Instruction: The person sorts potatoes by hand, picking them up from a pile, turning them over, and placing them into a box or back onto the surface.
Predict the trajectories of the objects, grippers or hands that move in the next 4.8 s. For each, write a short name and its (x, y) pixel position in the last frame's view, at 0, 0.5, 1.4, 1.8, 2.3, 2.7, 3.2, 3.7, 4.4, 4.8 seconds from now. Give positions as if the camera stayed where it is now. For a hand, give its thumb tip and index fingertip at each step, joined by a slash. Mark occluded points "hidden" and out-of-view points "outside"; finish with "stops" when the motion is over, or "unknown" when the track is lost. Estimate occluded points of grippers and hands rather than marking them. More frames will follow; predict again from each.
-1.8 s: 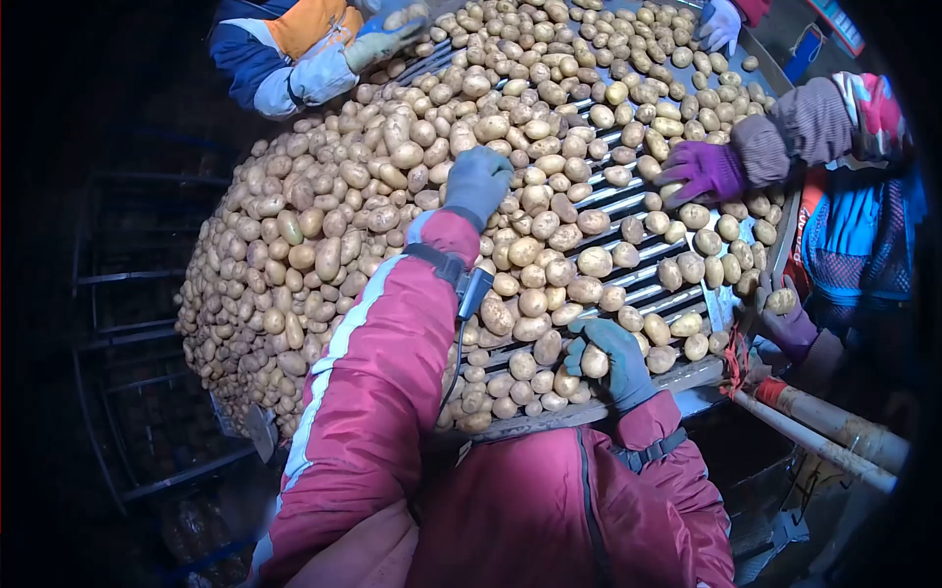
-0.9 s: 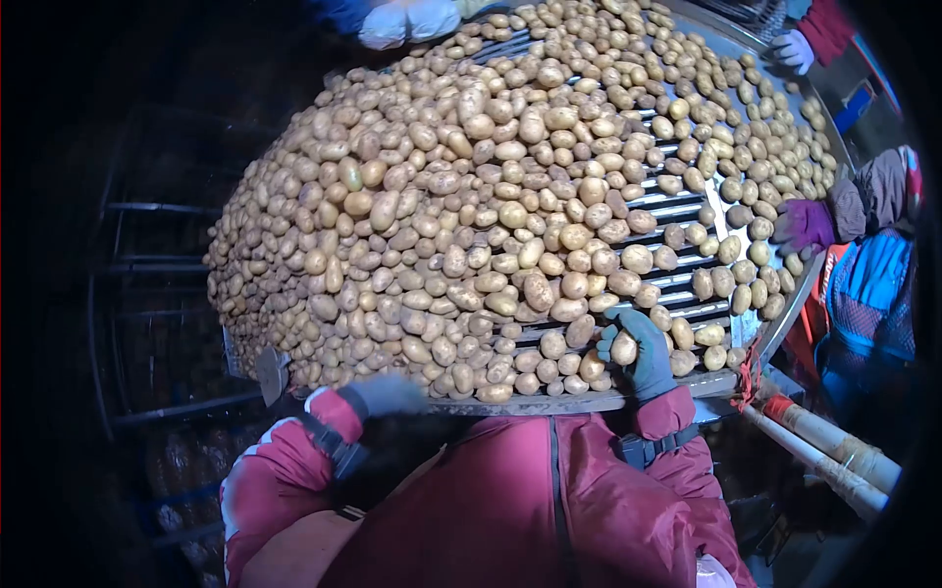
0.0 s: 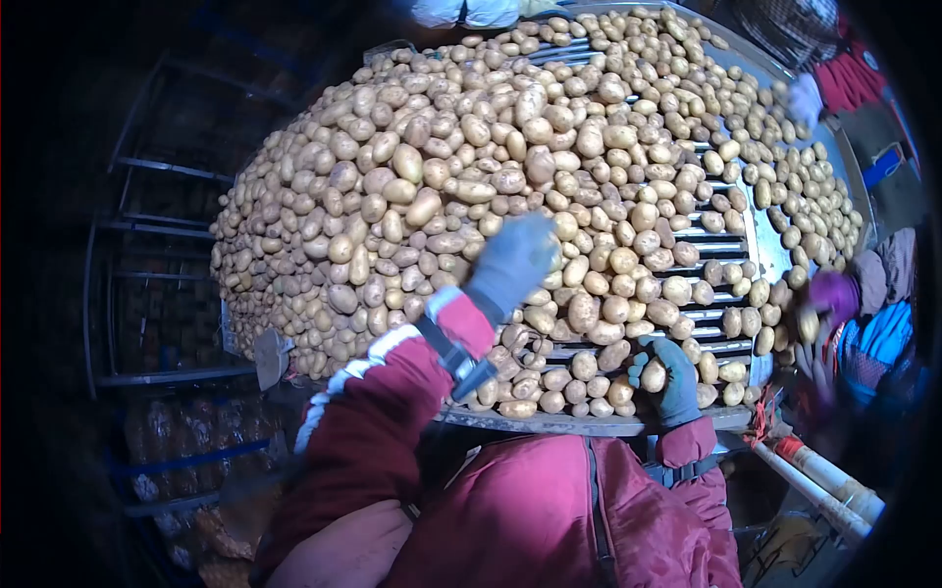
blemished tan potato: (551, 250) (566, 230) hidden hidden hidden hidden hidden hidden hidden hidden
long tapered pale potato: hidden hidden hidden (575, 315) (577, 280) (624, 321) (604, 361) (611, 393) (628, 469) (629, 549)
greenish oval potato: (408, 163) (408, 163) (408, 163) (408, 163) (408, 163) (408, 163) (463, 216) (524, 278) (614, 466) (633, 544)
left hand: (550, 253)/(548, 235) (566, 220)/(560, 221) (442, 248)/(447, 231) (523, 321)/(526, 312) (476, 227)/(465, 195) (470, 200)/(457, 167) (448, 196)/(464, 177) (525, 257)/(530, 246) (529, 313)/(538, 283) (524, 309)/(539, 279)
right hand: (661, 346)/(646, 343) (664, 338)/(636, 341) (730, 509)/(737, 494) (587, 315)/(589, 302) (580, 299)/(567, 277) (622, 310)/(608, 307) (595, 369)/(590, 356) (621, 378)/(602, 364) (657, 459)/(636, 426) (637, 548)/(648, 523)

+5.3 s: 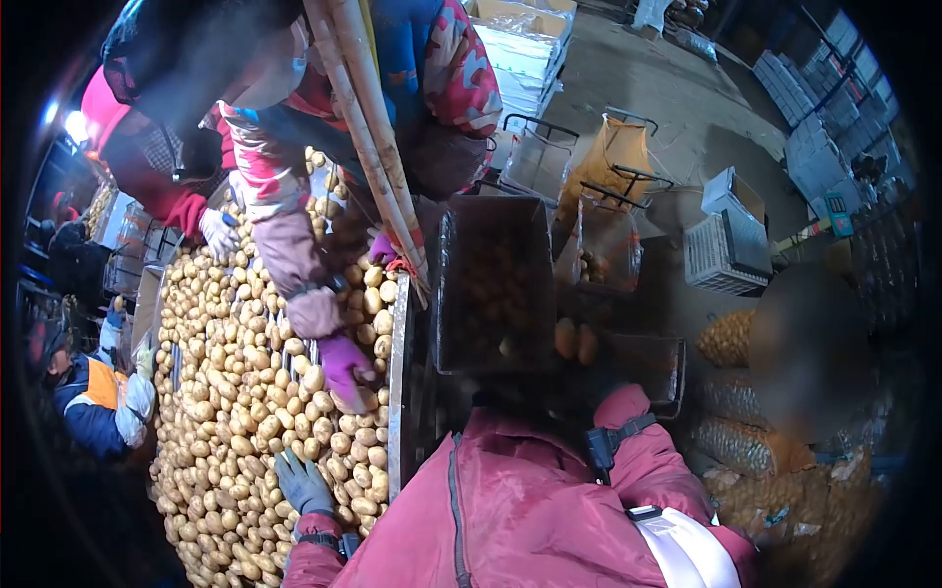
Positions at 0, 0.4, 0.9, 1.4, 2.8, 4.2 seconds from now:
long tapered pale potato: (587, 344) (635, 148) hidden hidden hidden hidden
greenish oval potato: (565, 338) (647, 143) hidden hidden hidden hidden
left hand: (308, 463)/(286, 448) (309, 465)/(286, 449) (320, 460)/(297, 448) (307, 524)/(280, 523) (277, 484)/(251, 487) (272, 480)/(261, 479)
right hand: (569, 335)/(560, 325) (627, 194)/(623, 189) (387, 361)/(382, 375) (340, 512)/(338, 511) (312, 359)/(314, 365) (296, 441)/(293, 436)

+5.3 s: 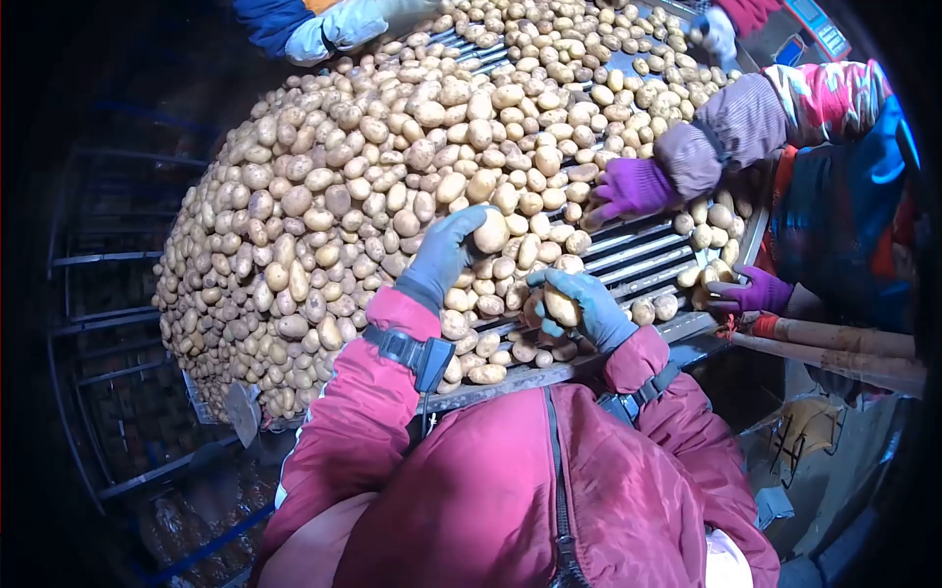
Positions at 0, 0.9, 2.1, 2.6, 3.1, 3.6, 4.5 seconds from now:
oblong yellow potato: (559, 306) (533, 317) (545, 360) (581, 408) (611, 416) hidden hidden
round yellow potato: (489, 231) (470, 336) (556, 439) (580, 447) (598, 449) (598, 430) (654, 481)
left hand: (480, 218)/(493, 214) (476, 320)/(500, 308) (541, 356)/(556, 349) (474, 290)/(478, 267) (454, 286)/(456, 254) stops
right hand: (552, 271)/(535, 282) (548, 322)/(542, 303) (565, 398)/(555, 377) (608, 407)/(591, 395) (634, 423)/(611, 409) (622, 405)/(606, 375) (670, 481)/(661, 465)

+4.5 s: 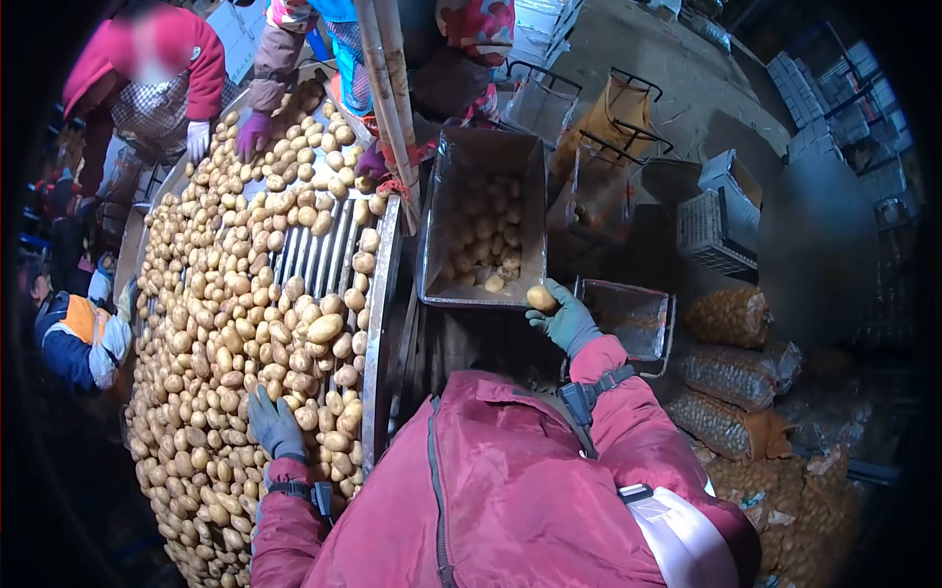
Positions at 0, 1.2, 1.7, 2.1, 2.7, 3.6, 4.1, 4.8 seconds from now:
round yellow potato: (542, 297) (573, 278) (578, 294) (600, 326) (626, 342) (507, 268) (465, 262) hidden
right hand: (552, 279)/(536, 286) (568, 268)/(561, 265) (568, 292)/(569, 277) (598, 320)/(596, 306) (636, 320)/(615, 328) (500, 239)/(487, 258) (491, 238)/(488, 246) (323, 381)/(337, 379)

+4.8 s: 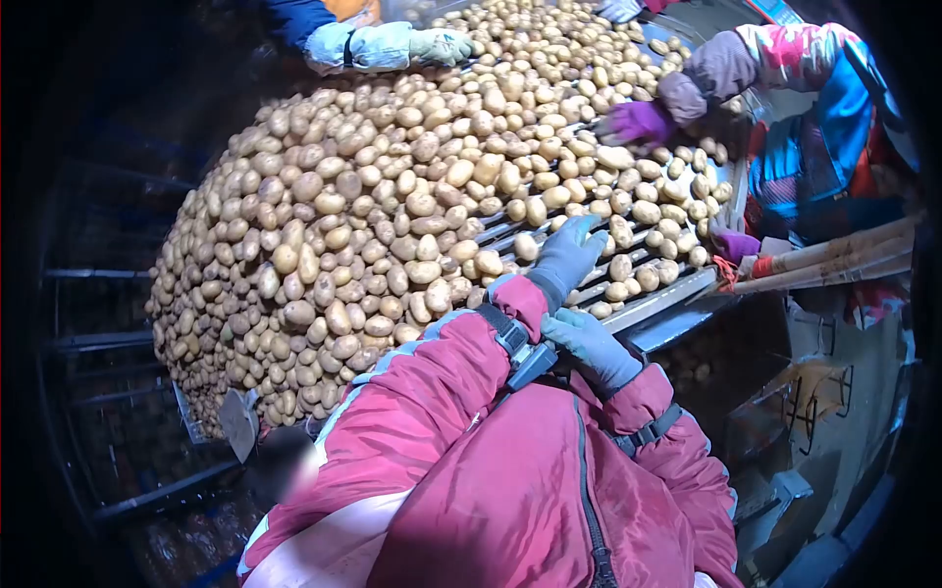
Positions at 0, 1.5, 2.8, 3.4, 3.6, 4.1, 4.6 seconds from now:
left hand: (605, 245)/(598, 224) (546, 244)/(543, 239) (514, 278)/(530, 276) (321, 228)/(310, 215) (280, 195)/(265, 184) (384, 172)/(378, 147) (530, 282)/(527, 226)
right hand: (539, 326)/(544, 332) (505, 353)/(522, 335) (490, 374)/(503, 367) (441, 306)/(437, 308) (449, 295)/(445, 302) (489, 299)/(483, 300) (560, 273)/(528, 277)

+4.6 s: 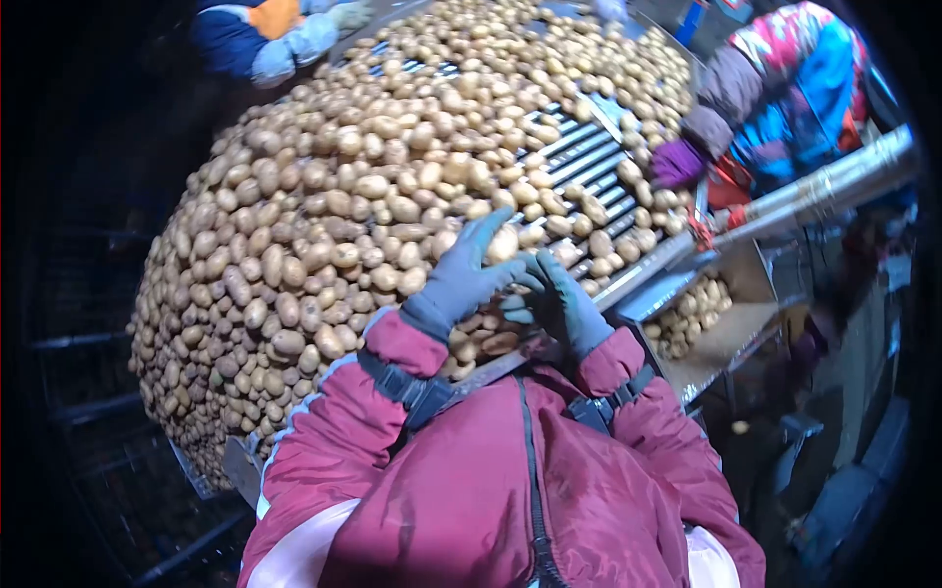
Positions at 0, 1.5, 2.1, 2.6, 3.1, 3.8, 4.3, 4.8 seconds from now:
round scuffed pale potato: (502, 243) (718, 424) (707, 418) (802, 391) (686, 452) hidden hidden hidden
left hand: (521, 269)/(508, 215) (518, 272)/(526, 235) (518, 273)/(524, 235) (516, 276)/(525, 237) (508, 272)/(513, 236) (427, 284)/(412, 251) (500, 263)/(480, 234) (483, 276)/(475, 255)
right hand: (546, 257)/(514, 267) (738, 426)/(727, 405) (721, 418)/(713, 404) (806, 393)/(805, 383) (698, 455)/(700, 448) (470, 349)/(456, 323) (496, 312)/(489, 304) (569, 199)/(566, 195)

